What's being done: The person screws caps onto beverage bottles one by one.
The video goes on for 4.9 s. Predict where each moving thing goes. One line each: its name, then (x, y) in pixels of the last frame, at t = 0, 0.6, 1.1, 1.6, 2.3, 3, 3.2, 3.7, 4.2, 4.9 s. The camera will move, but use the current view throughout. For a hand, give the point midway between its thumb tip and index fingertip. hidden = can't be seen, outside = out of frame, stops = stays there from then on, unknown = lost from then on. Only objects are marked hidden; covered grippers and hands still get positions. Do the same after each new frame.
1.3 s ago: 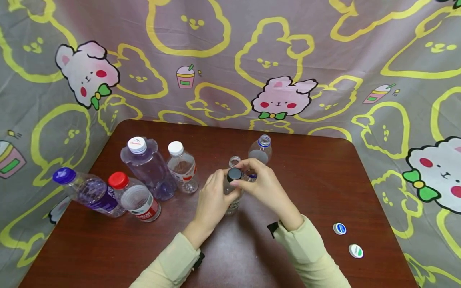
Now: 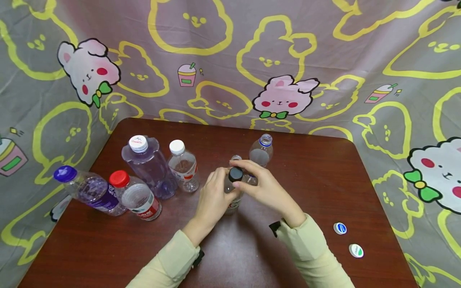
clear bottle with pale label: (233, 194) (233, 194) (233, 194) (233, 194) (233, 194) (233, 193) (232, 193) (231, 193) (231, 193) (215, 183)
black bottle cap: (236, 174) (236, 174) (236, 174) (235, 174) (235, 173) (235, 174) (234, 173) (235, 173) (235, 173) (214, 163)
left hand: (237, 181) (237, 180) (237, 180) (237, 181) (237, 180) (236, 178) (235, 182) (235, 185) (234, 186) (215, 176)
right hand: (232, 175) (235, 175) (232, 175) (230, 176) (231, 175) (232, 175) (231, 175) (231, 175) (232, 175) (263, 179)

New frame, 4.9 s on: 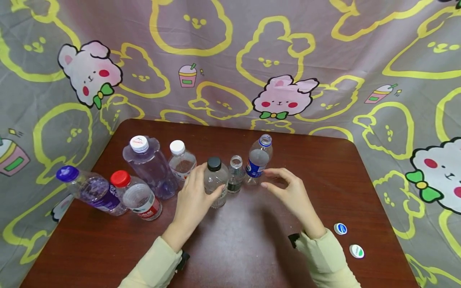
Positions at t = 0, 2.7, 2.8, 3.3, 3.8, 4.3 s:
clear bottle with pale label: (215, 183) (217, 158) stops
black bottle cap: (214, 163) (217, 137) stops
white cap with green logo: (357, 251) (357, 242) (358, 238) (350, 227) (341, 222) (337, 222)
left hand: (215, 175) (215, 153) (214, 155) (228, 168) (235, 165) (238, 167)
right hand: (263, 179) (357, 244) (357, 240) (348, 226) (338, 221) (334, 221)

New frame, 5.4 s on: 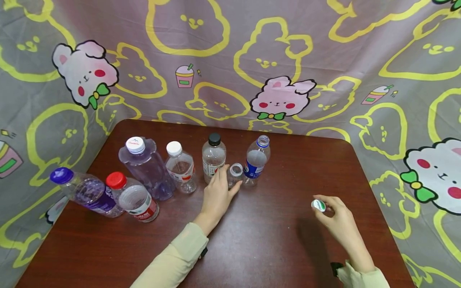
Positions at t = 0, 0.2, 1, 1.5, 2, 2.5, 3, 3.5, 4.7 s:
small clear bottle with green label: (233, 179) (232, 181) (224, 193) (219, 194) stops
white cap with green logo: (318, 206) (308, 198) (251, 181) (226, 181) (221, 180) stops
left hand: (235, 174) (234, 176) (226, 189) (221, 189) stops
right hand: (315, 204) (305, 195) (250, 181) (224, 182) (218, 180) stops

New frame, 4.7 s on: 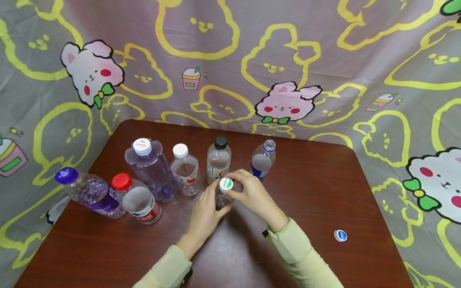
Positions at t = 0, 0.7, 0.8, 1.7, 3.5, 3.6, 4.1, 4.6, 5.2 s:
small clear bottle with green label: (223, 198) (225, 199) (225, 199) (237, 191) (241, 182) (241, 182) (241, 178) stops
white cap with green logo: (226, 184) (227, 184) (228, 184) (238, 175) (242, 168) stops
white cap with blue top: (340, 236) (340, 236) (340, 236) (340, 236) hidden (341, 234) (340, 223) (334, 218) (329, 206)
left hand: (226, 193) (225, 194) (225, 194) (235, 186) (237, 179) (237, 180) (235, 183) (250, 173) (266, 152)
right hand: (224, 185) (224, 185) (225, 185) (282, 191) unknown

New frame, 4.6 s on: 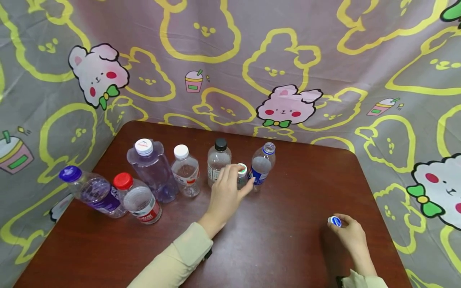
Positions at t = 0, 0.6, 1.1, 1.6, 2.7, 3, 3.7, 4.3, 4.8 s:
clear bottle with blue label: (261, 167) (262, 167) (265, 168) (271, 175) (245, 200) (237, 198) (234, 196) stops
white cap with blue top: (334, 222) (328, 210) (323, 206) (323, 203) (281, 180) (263, 177) (241, 178) stops
left hand: (249, 174) (265, 154) (270, 159) (276, 167) (248, 192) (240, 189) stops
right hand: (333, 221) (325, 209) (320, 205) (320, 201) (276, 179) (256, 176) (236, 177) stops

